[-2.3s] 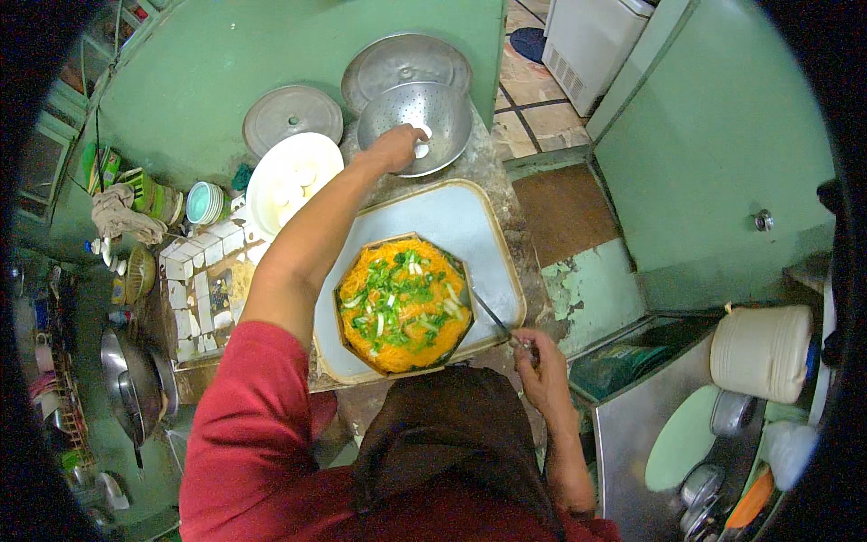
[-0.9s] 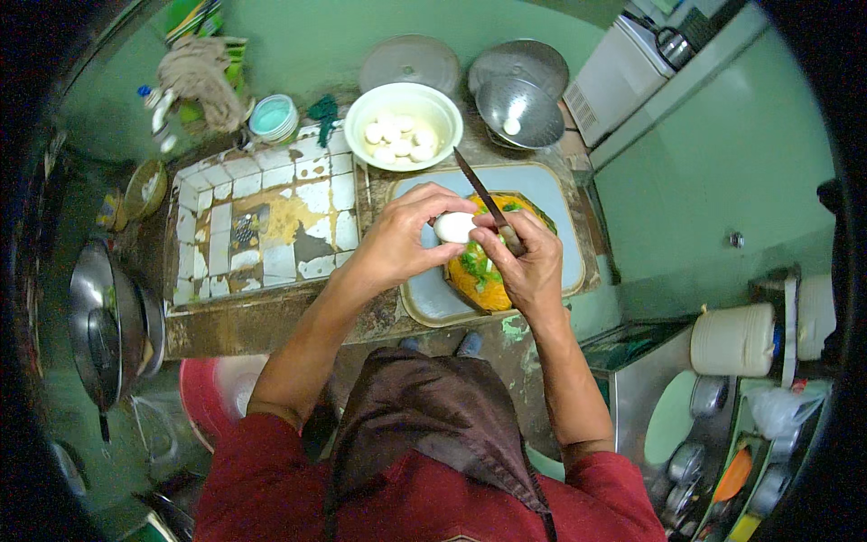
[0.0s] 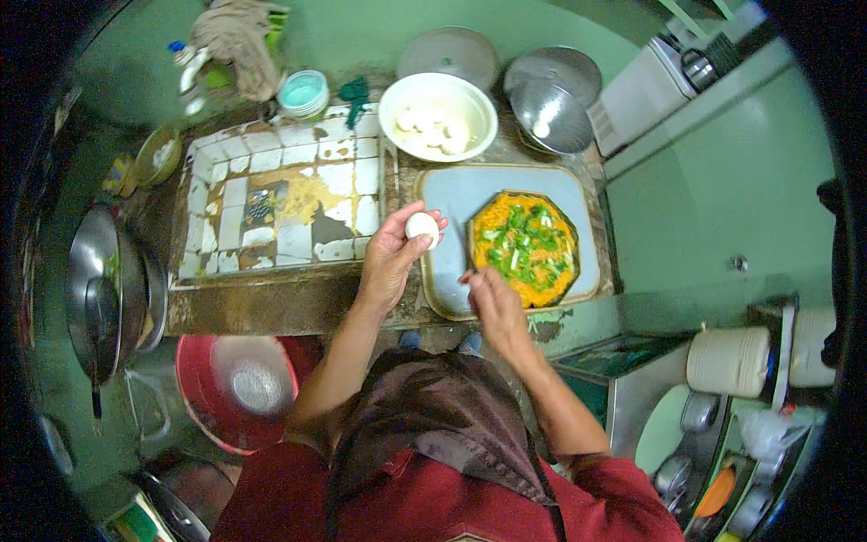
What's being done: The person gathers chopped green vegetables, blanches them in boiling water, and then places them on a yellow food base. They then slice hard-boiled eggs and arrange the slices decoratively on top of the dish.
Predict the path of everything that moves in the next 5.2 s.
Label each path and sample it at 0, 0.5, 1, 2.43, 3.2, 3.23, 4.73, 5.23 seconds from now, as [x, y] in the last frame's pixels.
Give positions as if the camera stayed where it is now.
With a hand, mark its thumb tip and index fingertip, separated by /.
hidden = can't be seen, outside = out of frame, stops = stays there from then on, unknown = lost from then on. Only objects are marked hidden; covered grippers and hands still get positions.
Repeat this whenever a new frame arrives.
kitchen knife: [473, 275] [496, 268] [497, 284] [547, 305] [534, 314] [533, 316] [471, 305] [499, 311]
peeled hard-boiled egg: [423, 229] [485, 231] [494, 258] [527, 287] [513, 290] [512, 290] [467, 265] [488, 273]
left hand: [428, 234]/[422, 204] [492, 238]/[489, 209] [499, 260]/[496, 239] [532, 282]/[528, 273] [519, 285]/[518, 276] [518, 286]/[517, 277] [479, 265]/[478, 260] [499, 272]/[499, 262]
right hand: [476, 277]/[466, 283] [497, 291]/[497, 290] [500, 295]/[502, 296] [552, 321]/[544, 313] [538, 330]/[531, 320] [536, 333]/[531, 322] [465, 317]/[468, 305] [501, 327]/[503, 313]

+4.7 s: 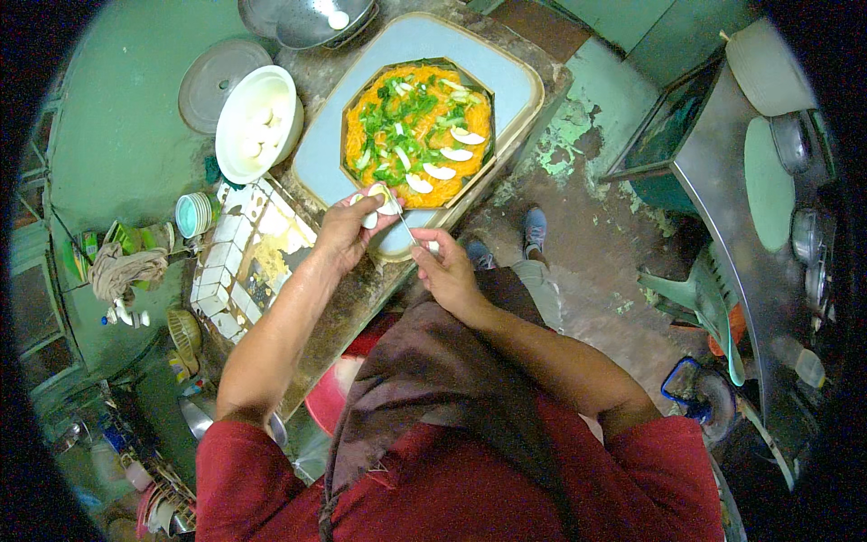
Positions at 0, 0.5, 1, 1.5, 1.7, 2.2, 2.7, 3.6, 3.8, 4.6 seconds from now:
kitchen knife: [412, 233] [423, 227] [498, 129] [508, 105] [491, 100] [495, 81] [487, 74] [460, 87] [459, 96] [466, 91]
peeled hard-boiled egg: [375, 205] [390, 196] [463, 154] [473, 135] [468, 140] [471, 116] [460, 114] [450, 137] [447, 141] [426, 182]
left hand: [381, 196]/[385, 186] [394, 188]/[397, 173] [459, 141]/[456, 136] [463, 126]/[459, 122] [460, 129]/[450, 127] [458, 109]/[453, 106] [447, 107]/[442, 104] [438, 133]/[433, 133] [434, 133]/[429, 133] [437, 158]/[430, 163]
right hand: [413, 250]/[412, 234] [437, 241]/[433, 221] [519, 131]/[509, 130] [524, 104]/[508, 100] [505, 93]/[495, 99] [513, 75]/[500, 79] [499, 62]/[484, 68] [473, 75]/[468, 83] [477, 82]/[471, 93] [489, 80]/[479, 92]

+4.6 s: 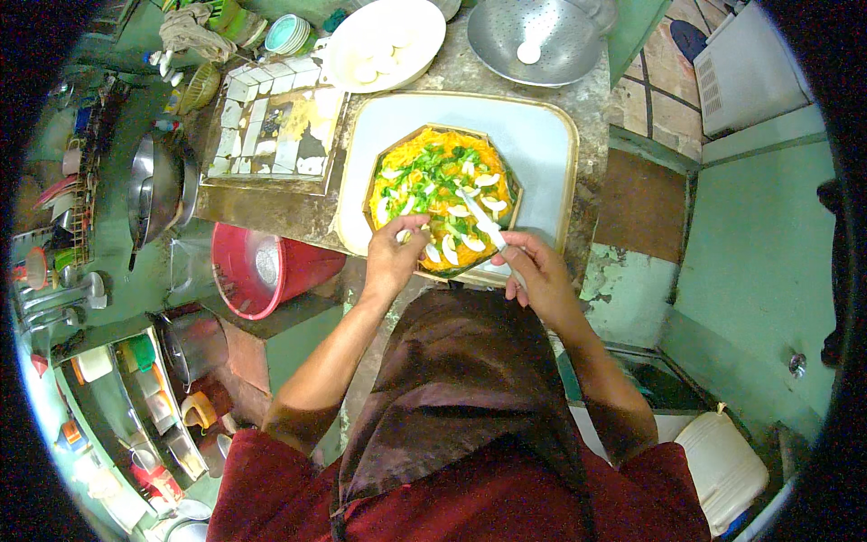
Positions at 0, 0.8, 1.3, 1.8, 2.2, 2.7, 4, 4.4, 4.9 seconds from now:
kitchen knife: [492, 232] [460, 268] [398, 264] [390, 257] [397, 234] [377, 219] [434, 224] [398, 242] [390, 225]
peeled hard-boiled egg: [405, 234] [415, 212] [397, 228] [399, 208] [399, 197] [390, 184] [435, 183] [414, 195] [412, 182]
left hand: [428, 233]/[425, 225] [411, 208]/[424, 196] [395, 223]/[414, 219] [398, 205]/[415, 198] [397, 195]/[412, 193] [392, 183]/[405, 181] [432, 180]/[443, 177] [411, 188]/[424, 189] [409, 179]/[423, 180]
right hand: [509, 250]/[501, 240] [458, 282]/[464, 263] [393, 286]/[404, 273] [385, 271]/[395, 259] [387, 254]/[399, 243] [362, 232]/[375, 224] [426, 241]/[433, 230] [393, 251]/[404, 239] [377, 237]/[389, 225]

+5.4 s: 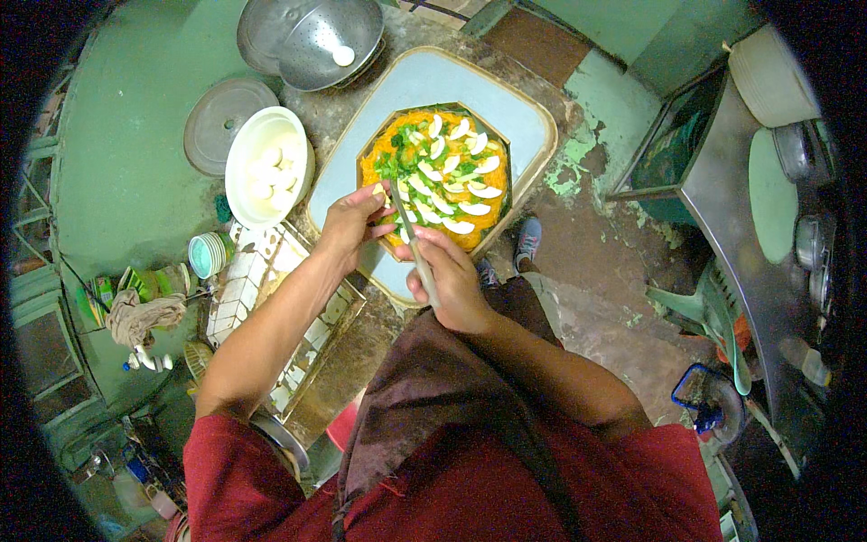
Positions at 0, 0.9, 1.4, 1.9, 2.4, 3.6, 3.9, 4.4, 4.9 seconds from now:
kitchen knife: [412, 238] [538, 233] [535, 149] [351, 104] [575, 154] [386, 199] [359, 235] [403, 257] [452, 282]
peeled hard-boiled egg: [344, 56] [344, 56] [344, 56] [344, 56] [346, 60] [330, 184] [318, 227] [377, 262] [418, 262]
octagonal platter of yellow food: [433, 182] [434, 183] [438, 180] [410, 191] stops
left hand: [381, 195]/[388, 189] [360, 147]/[359, 141] [355, 168]/[370, 159] [413, 289]/[419, 273] [338, 71]/[349, 51] [334, 192]/[312, 160] [315, 235]/[304, 206] [364, 259]/[366, 235] [412, 263]/[411, 238]
right hand: [427, 241]/[416, 231] [531, 241]/[523, 228] [521, 165]/[519, 162] [365, 112]/[369, 102] [576, 142]/[567, 145] [400, 221]/[398, 209] [368, 252]/[374, 238] [421, 283]/[421, 272] [472, 296]/[457, 276]

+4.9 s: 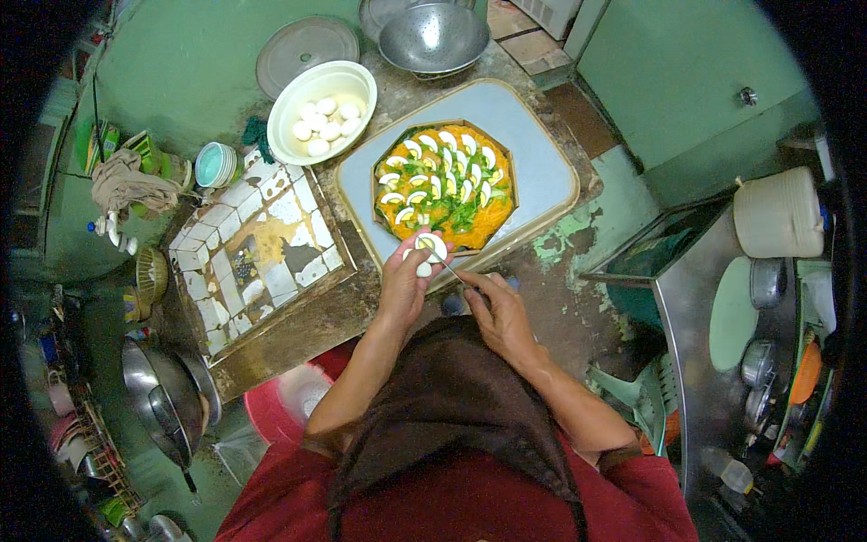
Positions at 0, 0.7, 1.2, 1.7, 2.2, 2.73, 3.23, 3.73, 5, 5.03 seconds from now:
kitchen knife: [459, 276] [414, 260] [426, 279] [437, 270] [471, 225] [453, 223] [602, 241] [483, 286] [496, 250] [497, 253]
peeled hard-boiled egg: [427, 252] [390, 240] [401, 248] [406, 245] [398, 251] [390, 268] [421, 260] [444, 257] [456, 247] [456, 247]
left hand: [426, 249]/[428, 230] [394, 231]/[399, 225] [403, 239]/[408, 229] [413, 238]/[415, 227] [402, 245]/[404, 231] [390, 261]/[394, 247] [422, 251]/[427, 237] [447, 248]/[447, 235] [456, 236]/[456, 228] [456, 237]/[456, 228]
right hand: [472, 295]/[465, 273] [419, 281]/[416, 268] [430, 294]/[429, 276] [442, 288]/[438, 276] [481, 246]/[486, 236] [471, 236]/[472, 224] [588, 247]/[594, 233] [492, 300]/[487, 279] [509, 260]/[501, 256] [510, 265]/[501, 261]

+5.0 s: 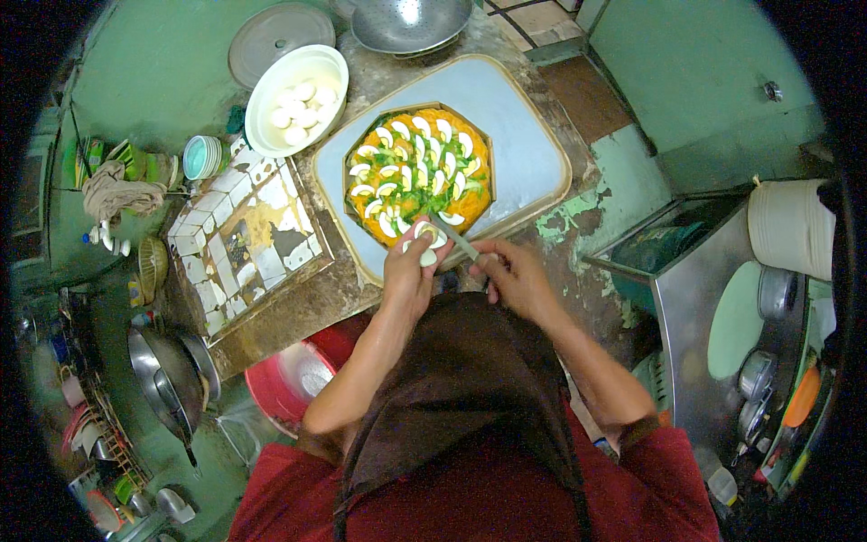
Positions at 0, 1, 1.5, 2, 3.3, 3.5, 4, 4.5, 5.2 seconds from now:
kitchen knife: [470, 249] [502, 219] [486, 251] [454, 230] [422, 243] [420, 261] [409, 253] [429, 226] [510, 187]
peeled hard-boiled egg: [428, 241] [460, 223] [442, 242] [415, 234] [386, 237] [382, 241] [376, 232] [388, 230] [313, 186]
left hand: [427, 231]/[430, 220] [458, 213]/[459, 203] [438, 231]/[439, 220] [416, 217]/[420, 207] [385, 221]/[393, 213] [377, 225]/[388, 217] [373, 216]/[383, 208] [386, 204]/[396, 197] [320, 177]/[324, 163]
right hand: [483, 264]/[476, 257] [521, 230]/[514, 215] [502, 260]/[493, 245] [471, 244]/[463, 239] [429, 260]/[426, 250] [423, 269]/[419, 250] [414, 260]/[409, 243] [444, 238]/[438, 229] [517, 210]/[515, 199]

